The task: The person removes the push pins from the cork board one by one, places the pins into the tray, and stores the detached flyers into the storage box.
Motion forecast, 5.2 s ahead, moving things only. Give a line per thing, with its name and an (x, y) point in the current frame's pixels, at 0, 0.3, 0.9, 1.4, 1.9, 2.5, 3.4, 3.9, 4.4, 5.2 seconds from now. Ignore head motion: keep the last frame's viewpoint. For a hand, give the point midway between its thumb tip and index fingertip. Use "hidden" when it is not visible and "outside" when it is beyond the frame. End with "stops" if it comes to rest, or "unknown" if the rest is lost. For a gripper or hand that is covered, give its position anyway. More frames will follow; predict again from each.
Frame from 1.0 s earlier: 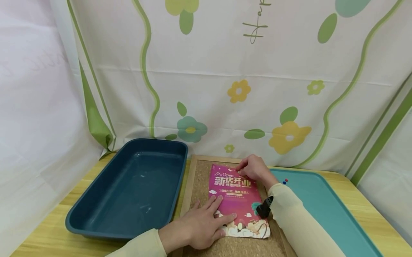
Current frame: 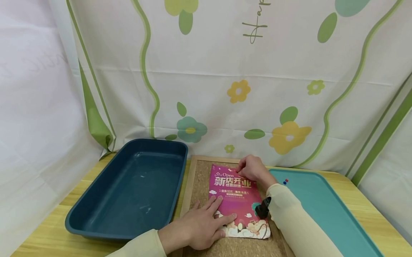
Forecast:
right hand: (238, 174) (239, 174) (239, 174) (239, 174) (239, 174) (239, 174) (240, 175) (245, 172) (257, 166) (281, 173)

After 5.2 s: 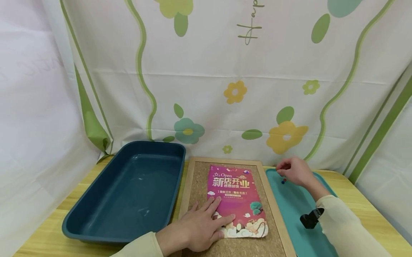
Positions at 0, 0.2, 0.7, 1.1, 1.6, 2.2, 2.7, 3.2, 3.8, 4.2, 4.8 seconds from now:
right hand: (279, 172) (284, 177) (291, 181) (292, 183) stops

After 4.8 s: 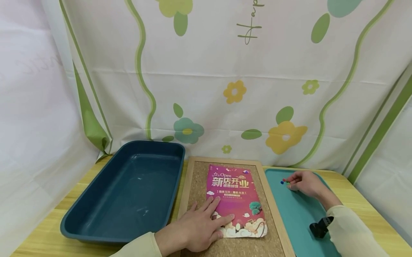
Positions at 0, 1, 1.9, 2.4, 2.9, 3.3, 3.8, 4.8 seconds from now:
right hand: (290, 185) (290, 185) (290, 185) (290, 185) (281, 170) (263, 164) (251, 165) (248, 174)

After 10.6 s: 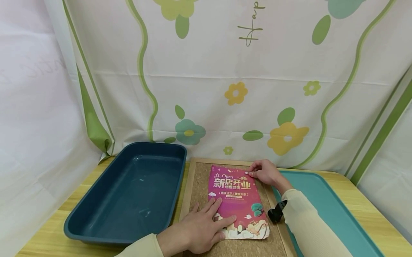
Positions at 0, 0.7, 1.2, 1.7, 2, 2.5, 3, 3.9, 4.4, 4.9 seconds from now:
translucent blue push pin: (248, 172) (248, 172) (254, 173) (266, 173) (276, 174) (284, 178) (292, 180) (292, 182) (292, 181) hidden
right hand: (250, 175) (250, 175) (257, 173) (268, 174) (277, 176) (286, 180) (297, 182) (297, 184) (297, 181) (280, 169)

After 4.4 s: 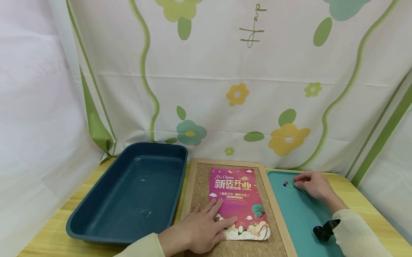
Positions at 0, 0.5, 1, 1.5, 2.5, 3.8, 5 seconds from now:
pink store-opening flyer: (237, 201) (237, 201) (237, 201) (236, 202) (236, 193) (227, 175) (194, 167)
left hand: (233, 232) (231, 231) (223, 213) (218, 206) (211, 201) (202, 185) (167, 172)
right hand: (298, 183) (281, 170) (262, 171) (255, 176) (258, 174) (250, 156) (220, 150)

